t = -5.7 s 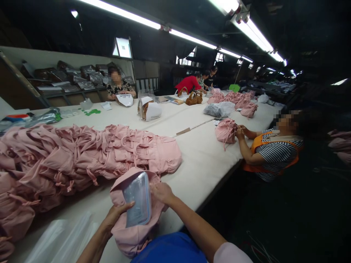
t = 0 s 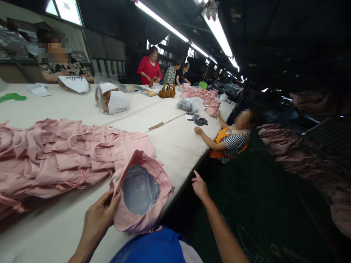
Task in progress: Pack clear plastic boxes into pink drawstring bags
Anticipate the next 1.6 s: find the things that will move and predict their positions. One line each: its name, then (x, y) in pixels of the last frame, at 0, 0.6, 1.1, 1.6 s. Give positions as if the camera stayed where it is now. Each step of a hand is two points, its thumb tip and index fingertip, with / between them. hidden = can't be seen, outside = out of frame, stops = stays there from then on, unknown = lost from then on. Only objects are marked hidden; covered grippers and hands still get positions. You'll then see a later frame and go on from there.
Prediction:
clear plastic box: (140, 190) (143, 207) (145, 207) (145, 206)
left hand: (120, 195)/(117, 194) (138, 188)/(134, 199) (140, 189)/(138, 198) (139, 188)/(139, 194)

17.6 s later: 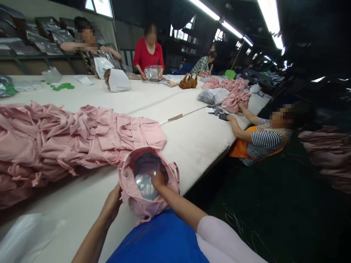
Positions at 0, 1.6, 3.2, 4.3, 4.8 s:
pink drawstring bag: (148, 184) (136, 203) (134, 215) hidden (135, 196)
clear plastic box: hidden (145, 194) (134, 209) hidden (135, 195)
left hand: (123, 185)/(128, 185) (90, 212)/(92, 212) (139, 181)/(135, 184) unknown

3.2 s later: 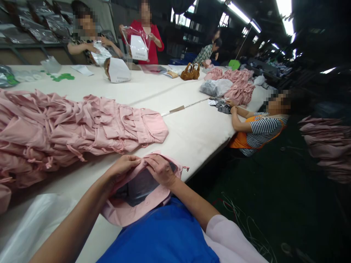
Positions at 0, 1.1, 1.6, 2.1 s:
pink drawstring bag: (140, 191) hidden (139, 177) (143, 185)
clear plastic box: (140, 187) hidden (139, 176) hidden

